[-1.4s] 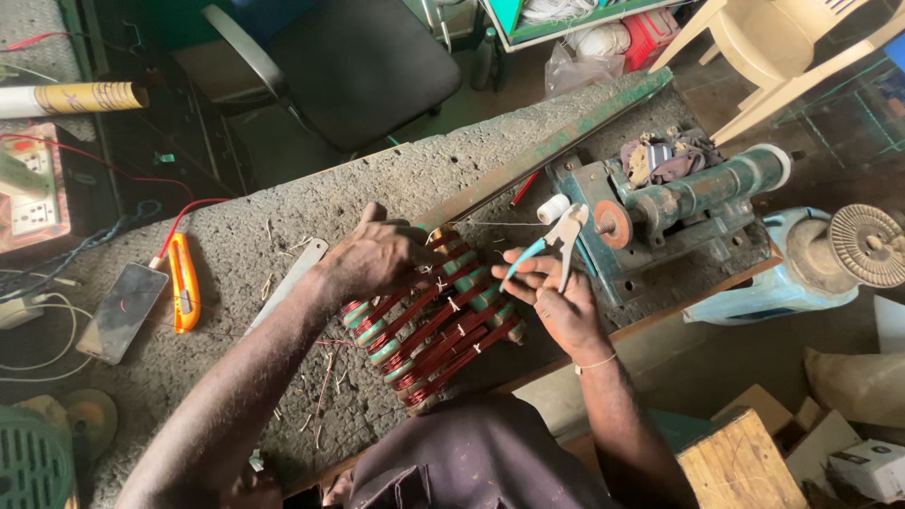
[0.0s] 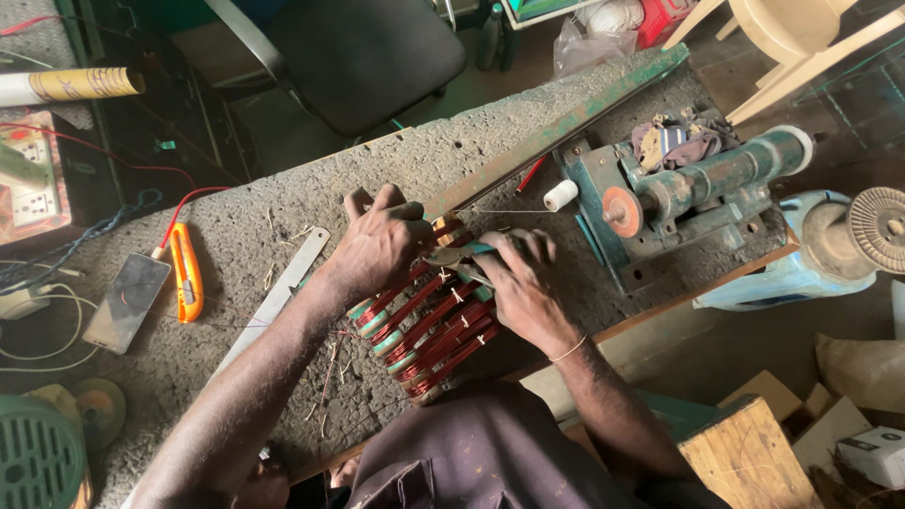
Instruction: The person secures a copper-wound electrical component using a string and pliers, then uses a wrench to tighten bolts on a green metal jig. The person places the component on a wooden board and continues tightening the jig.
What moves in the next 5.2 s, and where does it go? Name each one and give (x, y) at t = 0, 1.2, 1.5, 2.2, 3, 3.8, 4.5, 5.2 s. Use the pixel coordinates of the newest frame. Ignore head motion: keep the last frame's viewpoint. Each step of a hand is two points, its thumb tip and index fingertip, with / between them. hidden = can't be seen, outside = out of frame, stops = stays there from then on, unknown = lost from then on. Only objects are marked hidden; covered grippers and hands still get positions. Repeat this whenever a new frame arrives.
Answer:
blue-handled pliers: (464, 254) (539, 266) stops
copper wire coil bundle: (428, 320) (425, 311) (425, 311) (425, 311) (417, 321) (425, 319) (414, 321) (412, 328)
left hand: (414, 236)/(434, 237) (356, 106)/(360, 62) (416, 222)/(424, 161) (400, 221)/(387, 230) (412, 235)/(413, 225) (409, 254)/(399, 258) (422, 240)/(406, 242) (419, 237)/(412, 238)
right hand: (500, 278)/(482, 266) (468, 247)/(475, 203) (439, 252)/(442, 223) (461, 239)/(466, 220) (428, 236)/(434, 222) (445, 253)/(443, 242) (415, 262)/(424, 248) (424, 267)/(432, 257)

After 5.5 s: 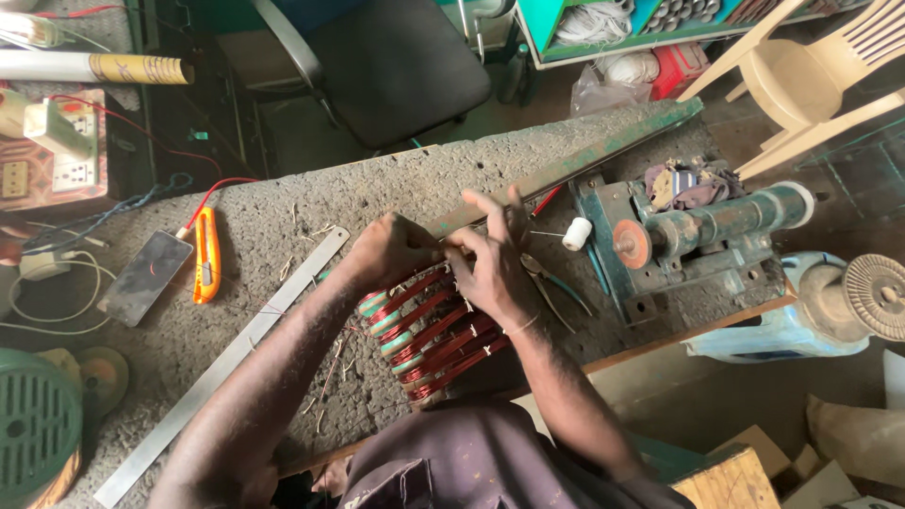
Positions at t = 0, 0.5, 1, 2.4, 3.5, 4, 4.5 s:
left hand: (436, 256)/(434, 250) (422, 241)/(396, 235) (424, 249)/(415, 259) (397, 253)/(386, 238) (418, 247)/(410, 233) (435, 247)/(433, 245) (420, 253)/(418, 250)
right hand: (451, 252)/(453, 248) (442, 254)/(437, 244) (437, 267)/(435, 251) (432, 244)/(440, 239) (447, 242)/(456, 244) (447, 263)/(449, 257) (437, 254)/(436, 241)

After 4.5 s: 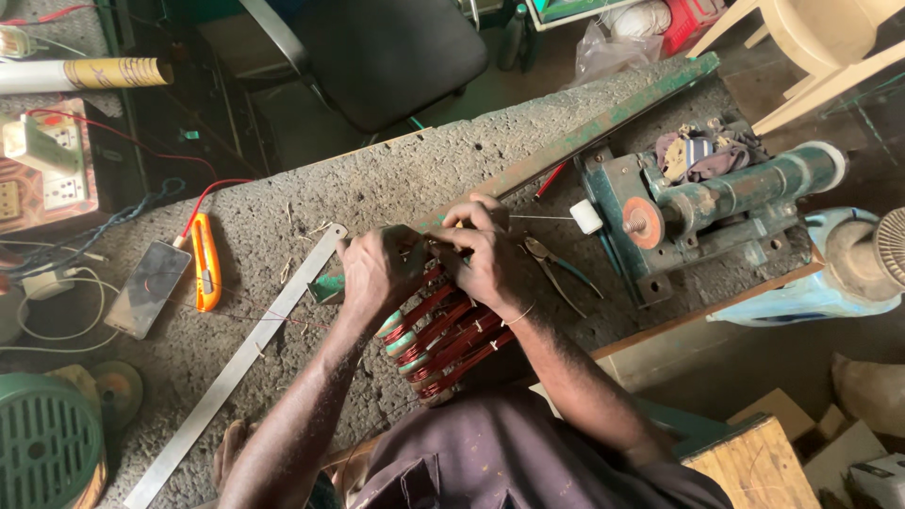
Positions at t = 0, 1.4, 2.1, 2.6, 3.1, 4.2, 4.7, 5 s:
blue-handled pliers: (556, 269) (556, 269) (556, 269) (556, 269) (556, 269) (553, 268) (566, 265) (501, 250)
left hand: (419, 247)/(417, 244) (415, 253)/(405, 227) (417, 251)/(410, 248) (419, 252)/(415, 248) (408, 245)/(399, 240) (445, 263)/(449, 231) (426, 209)/(416, 207) (424, 227)/(422, 218)
right hand: (435, 250)/(432, 237) (431, 271)/(440, 246) (443, 242)/(441, 239) (433, 250)/(439, 243) (478, 230)/(481, 234) (588, 297)/(575, 278) (587, 277)/(582, 272) (548, 274)/(524, 253)

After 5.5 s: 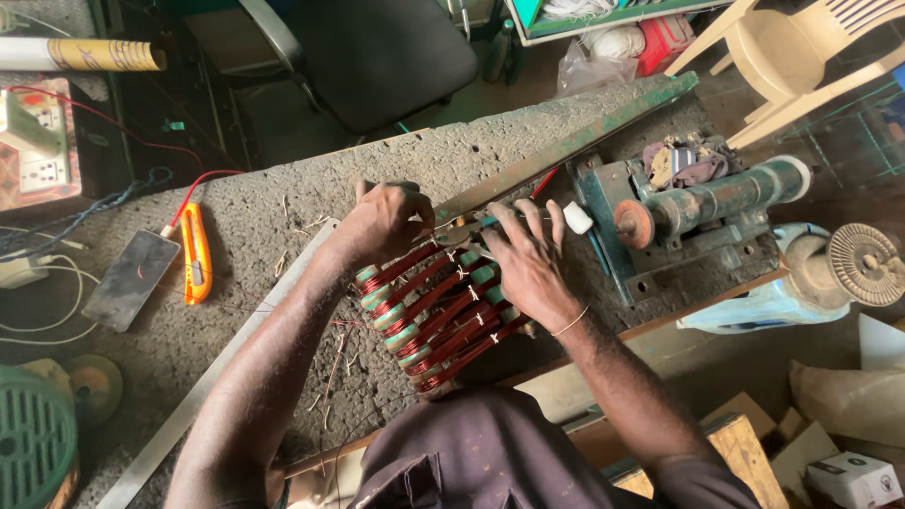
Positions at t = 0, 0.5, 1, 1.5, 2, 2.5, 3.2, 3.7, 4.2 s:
blue-handled pliers: (474, 235) (466, 238) (486, 229) (616, 275) (612, 302) stops
copper wire coil bundle: (436, 311) (436, 311) (436, 311) (436, 311) (436, 311) (437, 297) (443, 248) (421, 227) (422, 230)
green metal winding jig: (461, 204) (461, 204) (461, 204) (461, 204) (461, 204) (459, 194) (500, 192) (484, 169) (480, 172)
steel wrench: hidden hidden hidden hidden hidden hidden (477, 308) (468, 323) (560, 276)
left hand: (425, 224)/(424, 228) (423, 225)/(423, 228) (430, 219)/(430, 215) (435, 183)/(441, 158) (341, 310)/(329, 255) (328, 260)/(316, 253) (335, 290)/(330, 287) (349, 225)/(357, 206) (342, 162)/(374, 172)
right hand: (515, 256)/(491, 237) (503, 255)/(486, 242) (515, 237)/(517, 229) (613, 299)/(625, 302) (604, 319)/(621, 319) (507, 310)/(525, 265) (479, 189)/(515, 158) (448, 334)/(466, 312) (549, 281)/(574, 265)

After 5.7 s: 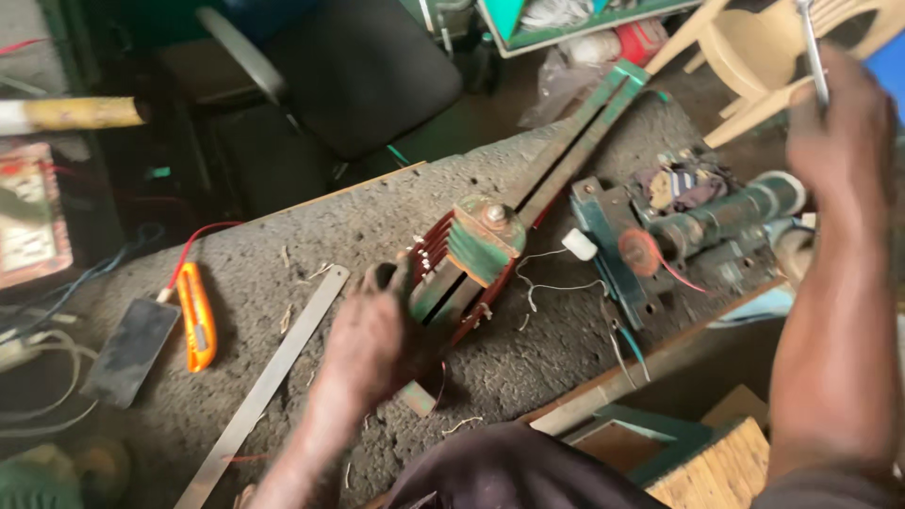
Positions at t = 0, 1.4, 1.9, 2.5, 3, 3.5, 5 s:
copper wire coil bundle: (455, 280) (449, 281) (455, 276) (448, 278) (448, 281) (448, 278) (429, 320)
green metal winding jig: (495, 226) (481, 204) (488, 195) (486, 207) (492, 233) (493, 231) (492, 248)
steel wrench: (814, 57) (576, 221) (457, 137) (545, 262) (571, 306) (588, 334) (572, 275)
left hand: (457, 318)/(396, 253) (449, 350)/(452, 342) (450, 346)/(452, 333) (452, 338)/(452, 334) (452, 334)/(450, 331) (452, 359)/(442, 340) (368, 285)/(379, 284)
right hand: (809, 95)/(810, 62) (620, 193)/(652, 203) (311, 119)/(335, 90) (612, 361)/(594, 353) (299, 137)/(283, 145) (627, 286)/(622, 284) (504, 305)/(503, 291)

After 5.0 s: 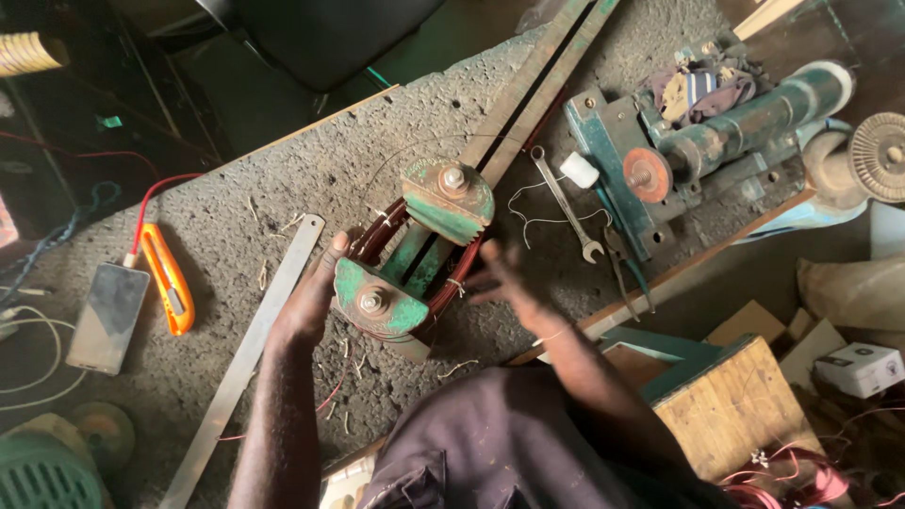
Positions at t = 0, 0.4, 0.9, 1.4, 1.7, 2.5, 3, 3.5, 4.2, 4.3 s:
copper wire coil bundle: (413, 271) (403, 277) (402, 286) (404, 286) (401, 288) (399, 281) (430, 335) (646, 451) outside outside
left hand: (338, 240)/(357, 235) (339, 242)/(374, 241) (326, 276)/(373, 263) (345, 305)/(359, 258) (341, 312)/(355, 268) (325, 327)/(336, 257) (347, 413)/(334, 285) outside/(710, 403) (623, 342)/(643, 313) (573, 314)/(593, 295)
right hand: (496, 248)/(496, 231) (444, 267)/(444, 264) (435, 285)/(433, 269) (436, 286)/(445, 246) (438, 292)/(436, 242) (447, 296)/(442, 236) (505, 321)/(506, 276) (665, 431)/(662, 409) outside outside

